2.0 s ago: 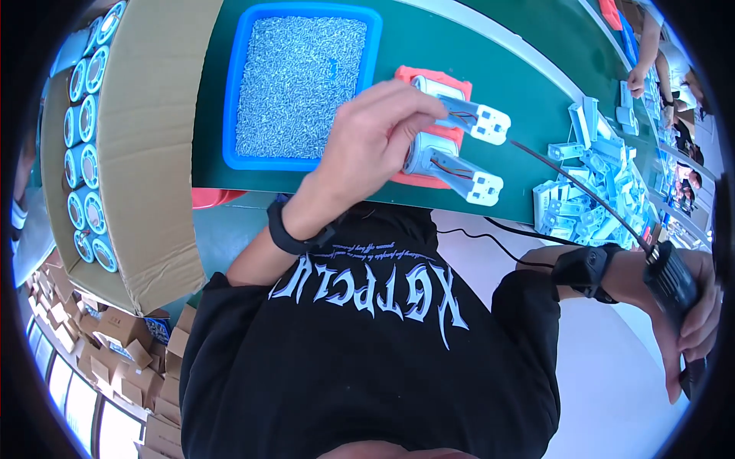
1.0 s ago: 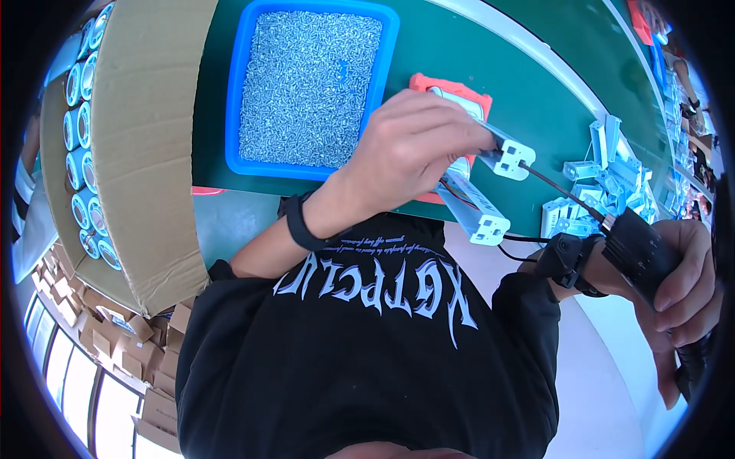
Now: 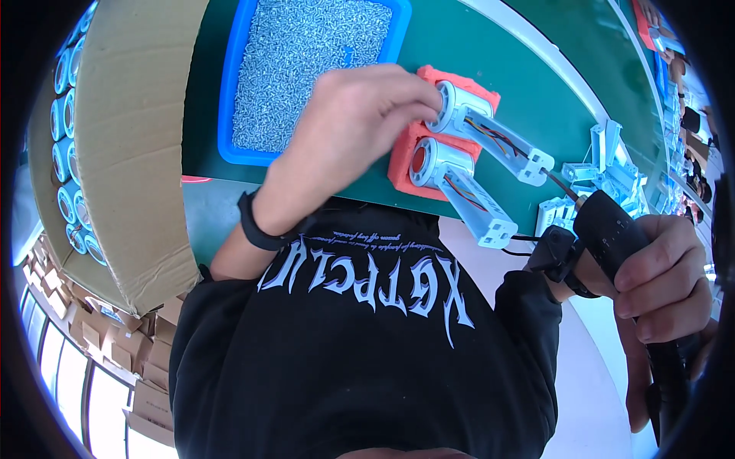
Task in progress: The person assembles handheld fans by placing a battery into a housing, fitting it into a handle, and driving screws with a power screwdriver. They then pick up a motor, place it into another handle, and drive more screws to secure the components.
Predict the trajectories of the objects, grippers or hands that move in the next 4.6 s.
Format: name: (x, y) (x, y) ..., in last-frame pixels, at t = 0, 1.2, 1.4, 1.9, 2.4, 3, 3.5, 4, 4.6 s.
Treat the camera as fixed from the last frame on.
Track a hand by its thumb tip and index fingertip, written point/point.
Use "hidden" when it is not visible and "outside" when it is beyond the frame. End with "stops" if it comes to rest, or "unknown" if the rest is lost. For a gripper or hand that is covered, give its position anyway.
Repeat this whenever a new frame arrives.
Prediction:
black power screwdriver: (636, 273) (654, 272) (653, 263) (656, 259) (642, 276) (636, 261) (641, 253) (643, 239) (657, 265)
left hand: (418, 110)/(432, 100) (457, 119)/(471, 107) (461, 124)/(471, 108) (466, 127)/(473, 115) (378, 104)/(387, 83) (352, 110)/(352, 108) (328, 87)/(333, 83) (455, 109)/(462, 107) (455, 110)/(470, 103)
right hand: (604, 320)/(646, 327) (645, 394)/(666, 344) (646, 389)/(666, 335) (639, 388)/(663, 330) (618, 387)/(650, 334) (616, 362)/(654, 328) (604, 313)/(652, 307) (636, 371)/(661, 304) (649, 386)/(676, 337)

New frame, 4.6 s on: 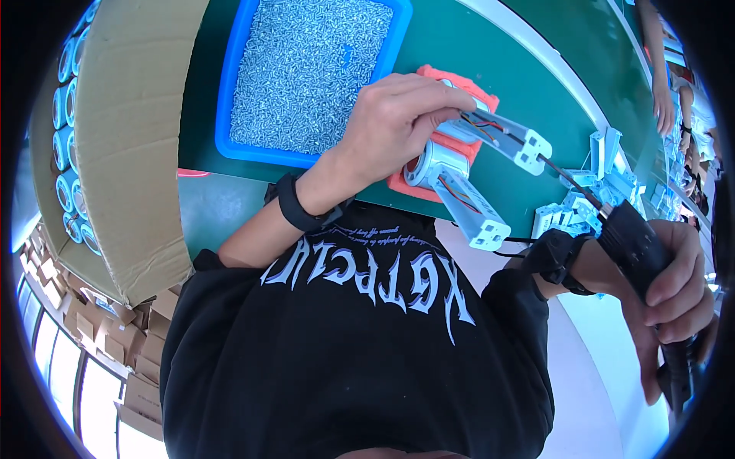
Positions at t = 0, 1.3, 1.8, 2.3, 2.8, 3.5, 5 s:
black power screwdriver: (652, 273) (634, 279) (630, 266) (546, 176) (482, 130) (468, 120) (541, 122)
light blue fan assembly: (494, 129) (485, 139) (486, 140) (489, 124) (472, 95) hidden hidden
red two-slot jig: (450, 141) (450, 141) (450, 141) (450, 141) (450, 141) (450, 141) (412, 144)
left hand: (452, 113)/(466, 106) (455, 140)/(475, 113) (448, 137)/(474, 110) (454, 130)/(476, 107) (440, 171)/(473, 133) unknown
right hand: (641, 396)/(670, 347) (618, 362)/(648, 339) (628, 345)/(658, 343) unknown

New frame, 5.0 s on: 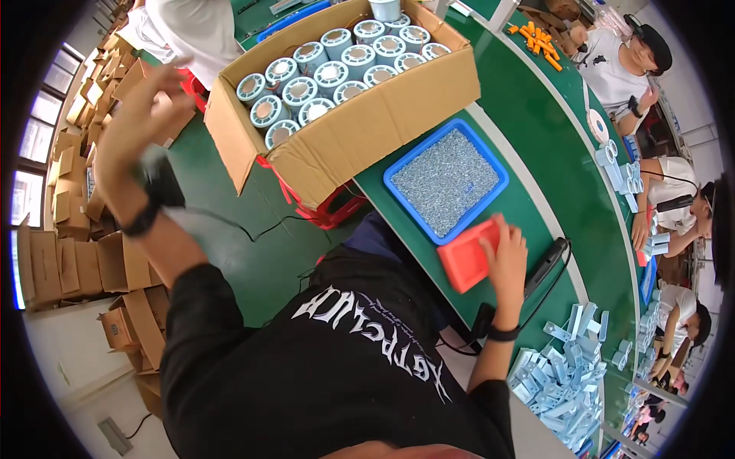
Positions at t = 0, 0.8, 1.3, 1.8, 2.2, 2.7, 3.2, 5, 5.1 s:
red two-slot jig: (471, 255) (481, 236) (480, 236) (481, 235) (491, 235) stops
cylindrical motor housing with wires: hidden hidden hidden hidden hidden (547, 286) (507, 225) stops
light blue fan handle shell: hidden hidden hidden hidden hidden hidden hidden (605, 277) (566, 264)
left hand: (194, 97)/(192, 64) (401, 21)/(408, 6) (405, 35)/(401, 26) (393, 31)/(406, 8) (406, 61)/outside (490, 265)/(513, 227) (470, 255)/(490, 236) (496, 223)/(512, 213) (501, 228)/(511, 223)
right hand: (482, 243)/(500, 214) (486, 232)/(499, 206) (483, 230)/(498, 206) (480, 230)/(497, 205) (505, 243)/(536, 217) (522, 285)/(550, 274) (495, 238)/(518, 218) (611, 284)/(600, 252) (569, 270)/(564, 249)

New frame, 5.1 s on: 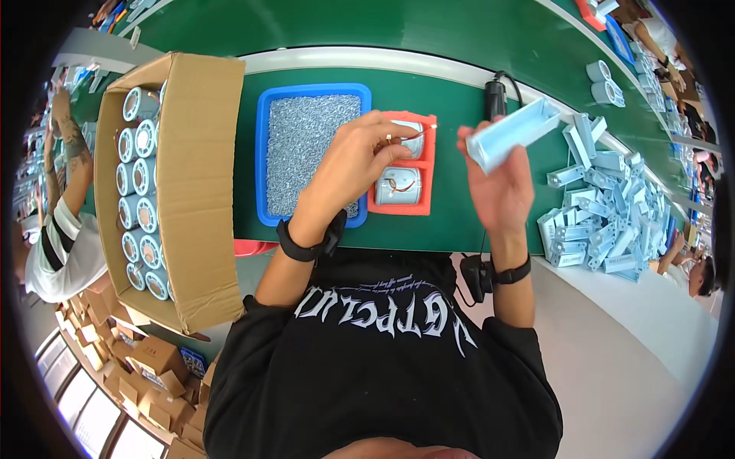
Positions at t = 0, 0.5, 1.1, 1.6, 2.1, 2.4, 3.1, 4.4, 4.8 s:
cylindrical motor housing with wires: (405, 139) (407, 138) (407, 129) (393, 138) (392, 140) (389, 138) (397, 137) stops
light blue fan handle shell: (512, 134) (470, 126) (441, 147) (429, 140) (406, 133) (394, 132) (413, 133) stops
light blue fan handle shell: hidden hidden hidden hidden hidden hidden hidden (469, 190) (444, 194)
left hand: (403, 151)/(411, 134) (403, 146)/(409, 136) (404, 152)/(413, 143) (399, 154)/(400, 116) (397, 156)/(396, 119) (399, 156)/(397, 119) (375, 176)/(383, 147) (408, 182)/(412, 176) (408, 189)/(413, 178)
right hand: (522, 142)/(497, 113) (460, 141)/(470, 102) (431, 165)/(441, 123) (424, 157)/(422, 129) (417, 153)/(411, 127) (413, 149)/(408, 122) (583, 167)/(581, 144) (473, 208)/(498, 157) (439, 214)/(463, 164)

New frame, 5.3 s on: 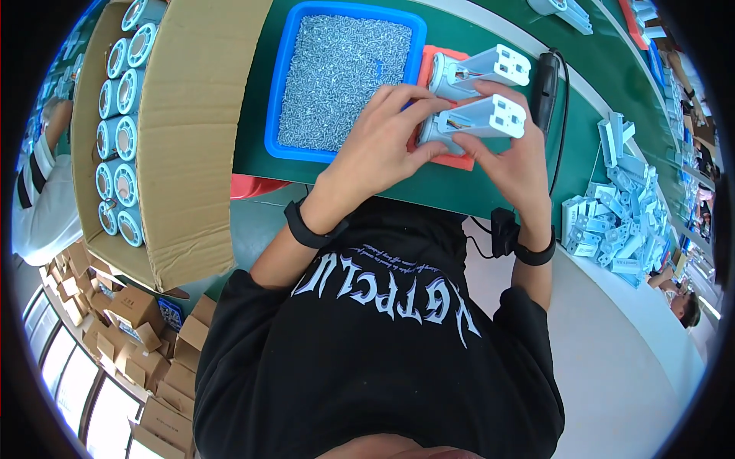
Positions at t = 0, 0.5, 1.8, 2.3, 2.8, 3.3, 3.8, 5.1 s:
black power screwdriver: (543, 101) (543, 101) (546, 111) (668, 208) (709, 269) (687, 242) (683, 235) (638, 254)
light blue fan handle shell: (482, 119) (474, 130) (482, 143) (482, 143) (482, 143) (491, 152) stops
left hand: (437, 146)/(445, 103) (433, 154)/(440, 111) (407, 132)/(405, 96) (369, 110)/(369, 107) (370, 105)/(369, 98) (460, 145)/(468, 139) (460, 152)/(470, 140) (377, 117)/(383, 102)
right hand: (456, 139)/(474, 89) (457, 148)/(464, 118) (538, 108)/(565, 94) (698, 219)/(699, 184) unknown

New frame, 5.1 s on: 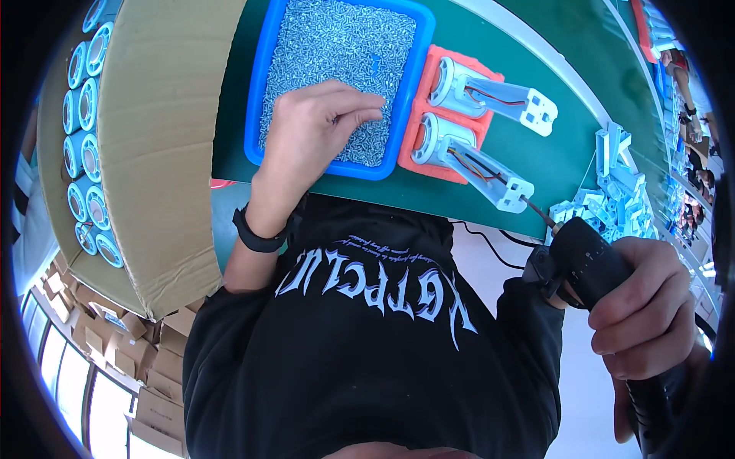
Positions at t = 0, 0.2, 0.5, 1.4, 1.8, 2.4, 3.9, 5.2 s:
black power screwdriver: (620, 308) (622, 305) (621, 306) (619, 298) (643, 307) (640, 299) (639, 300) (649, 301)
left hand: (372, 119)/(380, 105) (407, 125)/(420, 113) (437, 142)/(453, 136) (437, 151)/(446, 142) (444, 144)/(450, 138) (446, 152)/(457, 149) (431, 151)/(440, 134) (441, 158)/(447, 148)
right hand: (603, 421)/(625, 369) (602, 421)/(626, 368) (611, 417)/(630, 361) (606, 417)/(632, 381) (643, 396)/(655, 362) (639, 401)/(660, 362) (635, 405)/(659, 370) (651, 396)/(669, 362)

